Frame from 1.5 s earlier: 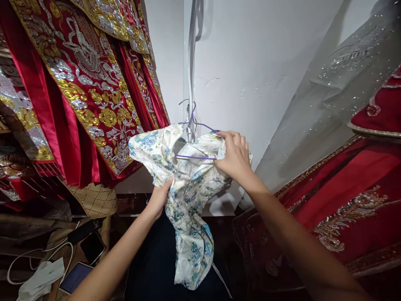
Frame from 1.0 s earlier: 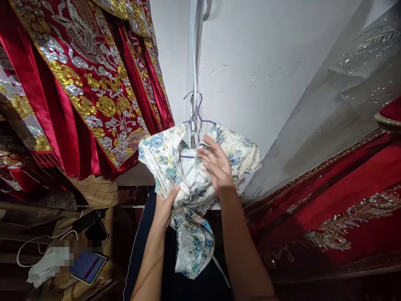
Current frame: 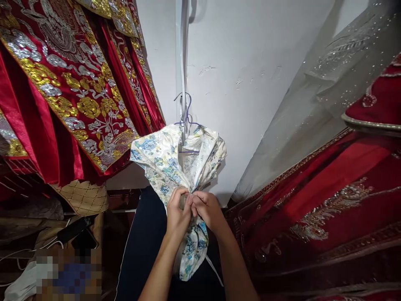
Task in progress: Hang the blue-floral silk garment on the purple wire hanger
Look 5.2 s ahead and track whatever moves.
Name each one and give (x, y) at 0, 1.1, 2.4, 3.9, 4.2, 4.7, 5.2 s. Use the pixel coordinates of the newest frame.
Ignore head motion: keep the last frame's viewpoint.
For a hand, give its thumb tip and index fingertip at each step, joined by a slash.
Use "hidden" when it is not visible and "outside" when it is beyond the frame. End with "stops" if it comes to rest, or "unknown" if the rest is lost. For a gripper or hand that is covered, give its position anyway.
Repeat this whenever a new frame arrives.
blue-floral silk garment: (185, 182) (181, 187) (185, 226) (184, 199) (195, 192) (199, 189) (190, 183)
purple wire hanger: (187, 135) (187, 135) (187, 135) (199, 135) (196, 132) (191, 129) (186, 125)
left hand: (190, 195)/(191, 194) (139, 128)/(143, 130) (189, 176)/(192, 179) (157, 144)/(163, 141) (155, 142)/(161, 139) (151, 135)/(147, 136) (146, 139)/(146, 145)
right hand: (192, 198)/(189, 208) (190, 159)/(190, 166) (193, 180)/(182, 180) (214, 176)/(209, 154) (238, 149)/(233, 143) (240, 143)/(237, 146) (246, 143)/(220, 147)

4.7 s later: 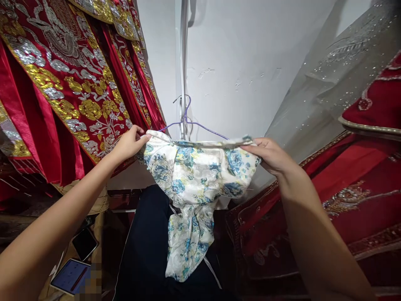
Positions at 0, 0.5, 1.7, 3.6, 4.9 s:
blue-floral silk garment: (197, 191) (189, 184) (175, 198) (174, 181) (182, 184)
purple wire hanger: (190, 131) (185, 128) (165, 141) (179, 138) (179, 138)
left hand: (152, 137)/(148, 137) (146, 141)/(146, 146) (152, 123)/(151, 119) (166, 187)/(168, 183) (182, 199)/(182, 202)
right hand: (238, 146)/(236, 148) (245, 145)/(220, 149) (195, 154)/(188, 130) unknown

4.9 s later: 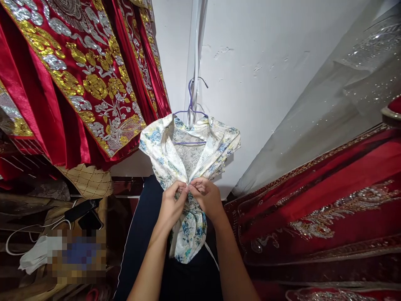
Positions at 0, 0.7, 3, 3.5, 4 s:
blue-floral silk garment: (189, 174) (189, 176) (192, 190) (191, 213) (185, 193)
left hand: (189, 189)/(189, 192) (190, 189)/(188, 193) (158, 169)/(163, 172) (194, 174)/(202, 164) (168, 164)/(159, 172)
right hand: (190, 188)/(191, 186) (193, 188)/(192, 191) (203, 180)/(201, 189) (192, 190)/(192, 183) (196, 139)/(194, 142)

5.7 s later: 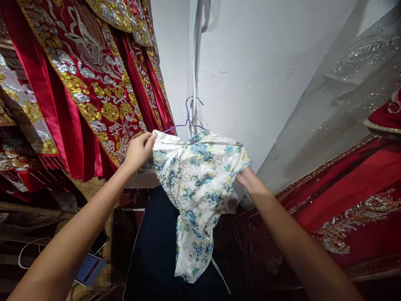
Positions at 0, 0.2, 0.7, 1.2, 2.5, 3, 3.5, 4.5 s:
blue-floral silk garment: (196, 188) (198, 187) (190, 216) (179, 197) (188, 188) (192, 186) (197, 185) (203, 203)
purple wire hanger: (189, 130) (189, 127) (154, 142) (190, 145) (191, 136) stops
left hand: (156, 137)/(156, 142) (162, 136)/(162, 137) (165, 146)/(166, 149) unknown
right hand: (237, 157)/(226, 151) (253, 132)/(235, 132) (212, 187)/(194, 178) (215, 169)/(219, 142) (196, 197)/(196, 210) (204, 147)/(202, 155) (202, 140)/(198, 151) (200, 194)/(202, 207)

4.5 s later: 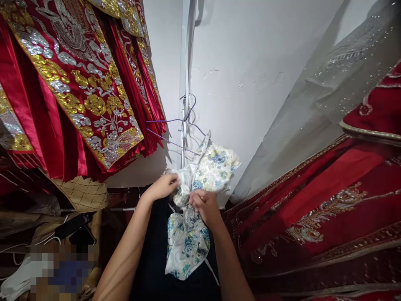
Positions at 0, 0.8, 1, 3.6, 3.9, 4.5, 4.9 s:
blue-floral silk garment: (194, 201) (190, 201) (183, 206) (200, 179) (175, 232) (176, 191) (181, 189)
purple wire hanger: (182, 134) (182, 134) (182, 134) (206, 119) (164, 155) (164, 132) (182, 135)
left hand: (181, 182)/(179, 184) (178, 189)/(175, 189) (158, 186)/(153, 188) (170, 111)/(172, 109) (175, 151)/(172, 161) (155, 124)/(155, 114) (164, 151)/(160, 136)
right hand: (192, 192)/(193, 205) (207, 145)/(207, 144) (197, 150)/(196, 150) (251, 150)/(239, 156) (188, 230)/(181, 204) (195, 147)/(194, 120) (209, 152)/(212, 128)

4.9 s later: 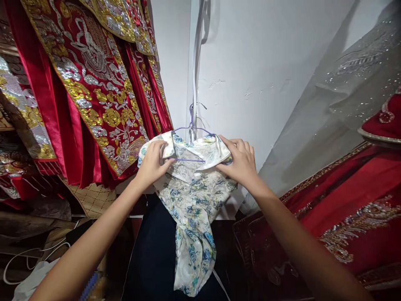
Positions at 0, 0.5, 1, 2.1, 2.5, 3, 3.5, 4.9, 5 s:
blue-floral silk garment: (190, 196) (190, 197) (189, 197) (192, 197) (192, 194) (203, 196) (194, 220) (194, 208) (192, 207)
left hand: (173, 159)/(170, 144) (169, 162)/(170, 158) (186, 199)/(189, 194) (190, 176)/(191, 171) (167, 136)/(169, 140) (175, 181)/(172, 183) (197, 170)/(198, 177) (161, 171)/(155, 161) (159, 169)/(156, 156)
right hand: (218, 160)/(220, 136) (193, 171)/(194, 178) (194, 195)/(193, 205) (194, 141)/(193, 150) (190, 163)/(189, 172) (192, 197)/(194, 211) (192, 191)/(191, 193) (217, 158)/(214, 162) (217, 157)/(215, 163)

